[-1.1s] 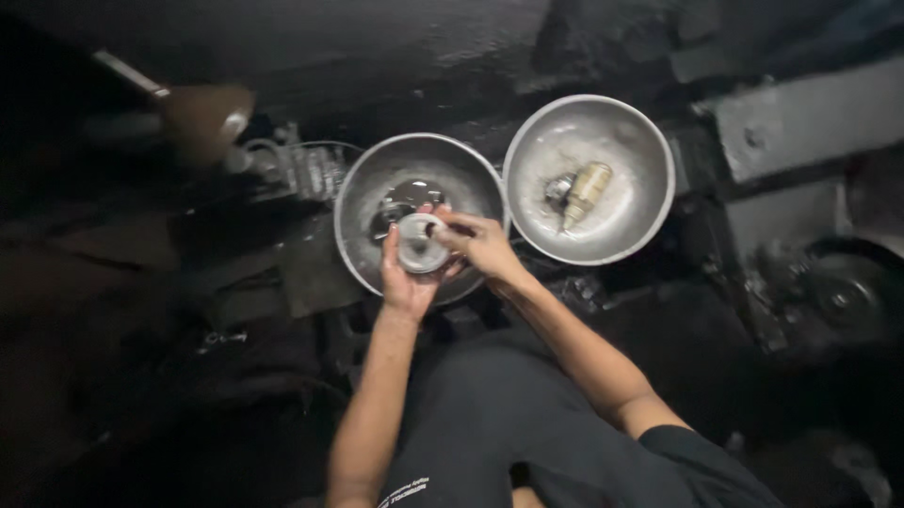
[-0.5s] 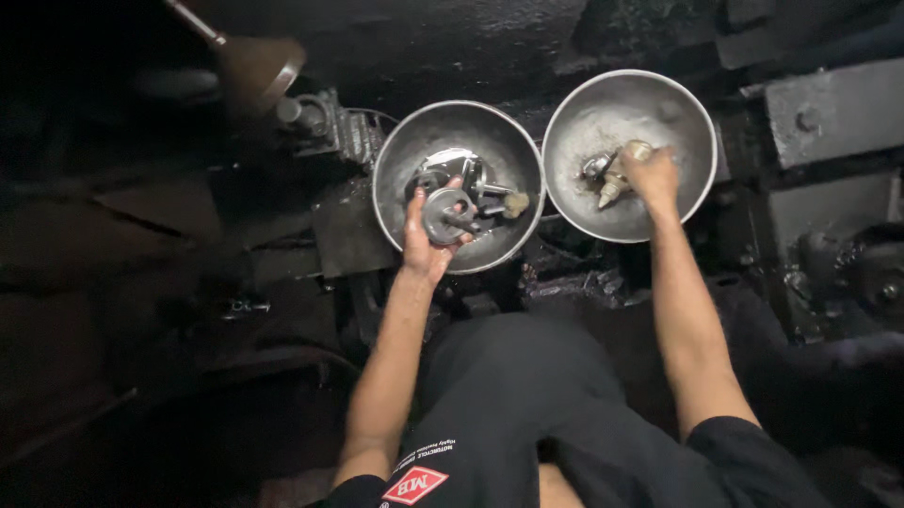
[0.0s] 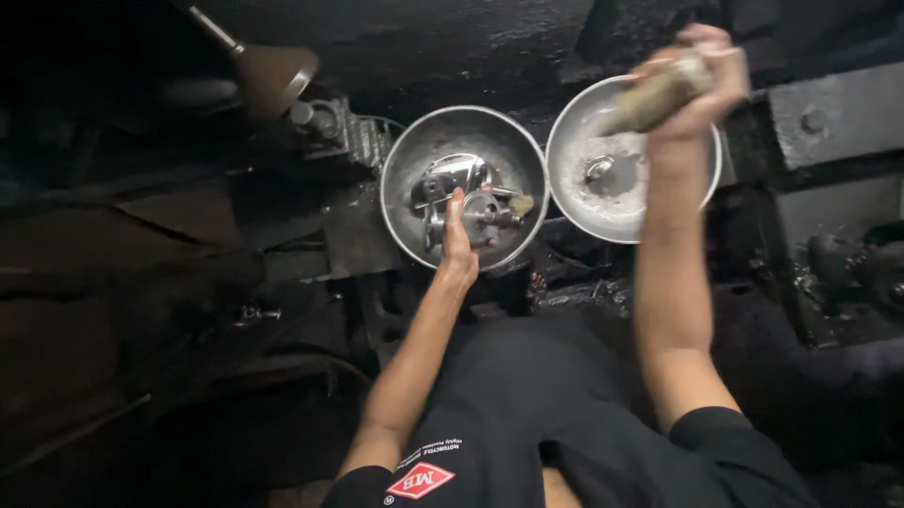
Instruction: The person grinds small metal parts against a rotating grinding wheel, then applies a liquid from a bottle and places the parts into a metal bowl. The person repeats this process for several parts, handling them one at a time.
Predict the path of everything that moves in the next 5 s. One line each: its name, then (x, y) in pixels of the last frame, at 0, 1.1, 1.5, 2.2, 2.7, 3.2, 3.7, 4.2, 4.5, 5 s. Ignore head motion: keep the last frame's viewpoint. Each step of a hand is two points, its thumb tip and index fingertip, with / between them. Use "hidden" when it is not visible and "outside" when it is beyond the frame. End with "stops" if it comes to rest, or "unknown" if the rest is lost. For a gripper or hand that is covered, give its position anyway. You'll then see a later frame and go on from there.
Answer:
round metal crank disc with shaft: (480, 216) (471, 212) (473, 211) (469, 210) (420, 205) (410, 211) (421, 207) (437, 203) stops
yellowish squeeze bottle: (655, 96) (533, 155) (535, 151) (585, 132) (606, 161) (620, 179) stops
thin metal wire rod: hidden hidden hidden hidden hidden hidden (460, 146) (493, 148) (498, 147) (501, 146)
left hand: (456, 191)/(488, 188) (443, 191)/(480, 183) (446, 190)/(482, 183) (441, 188)/(476, 185) (389, 185)/(424, 177) (374, 194)/(412, 183) (386, 191)/(422, 182) (404, 182)/(437, 176) (409, 179)/(444, 176) (414, 177)/(449, 176)
right hand: (721, 45)/(688, 28) (563, 111)/(555, 98) (568, 103)/(561, 94) (617, 92)/(607, 90) (586, 120)/(588, 114) (468, 139)/(472, 133) (513, 79)/(508, 80) (566, 83)/(556, 85) (568, 80)/(559, 78) (565, 94)/(554, 100)

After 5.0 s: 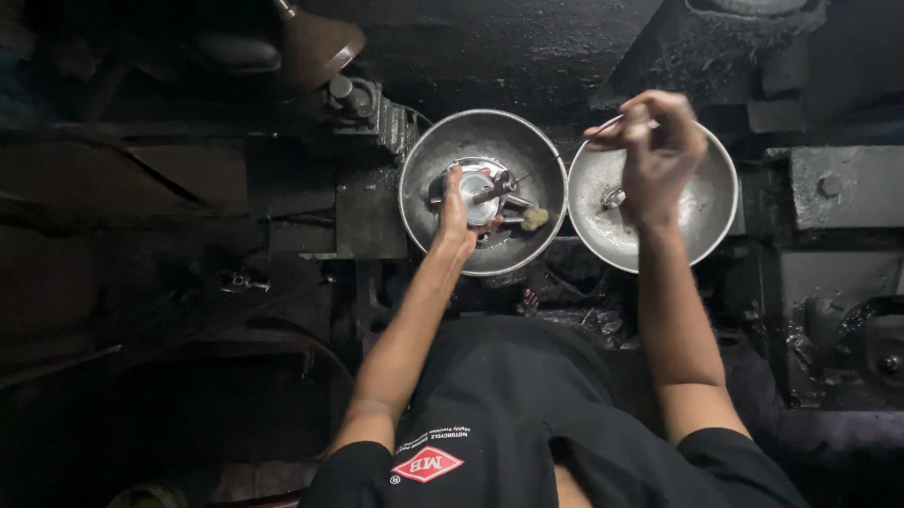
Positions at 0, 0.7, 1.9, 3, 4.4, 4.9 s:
right hand: (639, 105)/(625, 109) (654, 107)/(653, 117) (579, 129)/(592, 126) (601, 101)/(623, 110) (593, 112)/(604, 130) (622, 105)/(612, 102)

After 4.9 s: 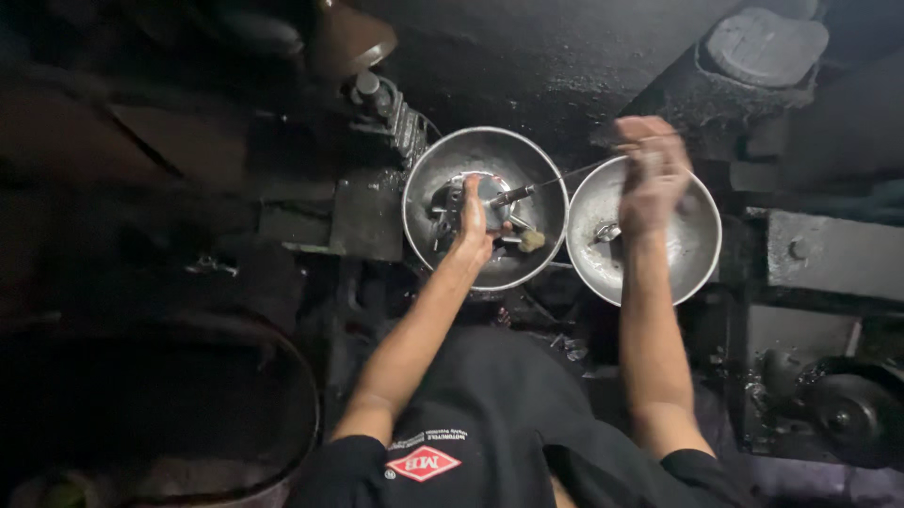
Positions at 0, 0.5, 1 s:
right hand: (646, 138)/(637, 134) (638, 132)/(621, 129) (609, 144)/(602, 142)

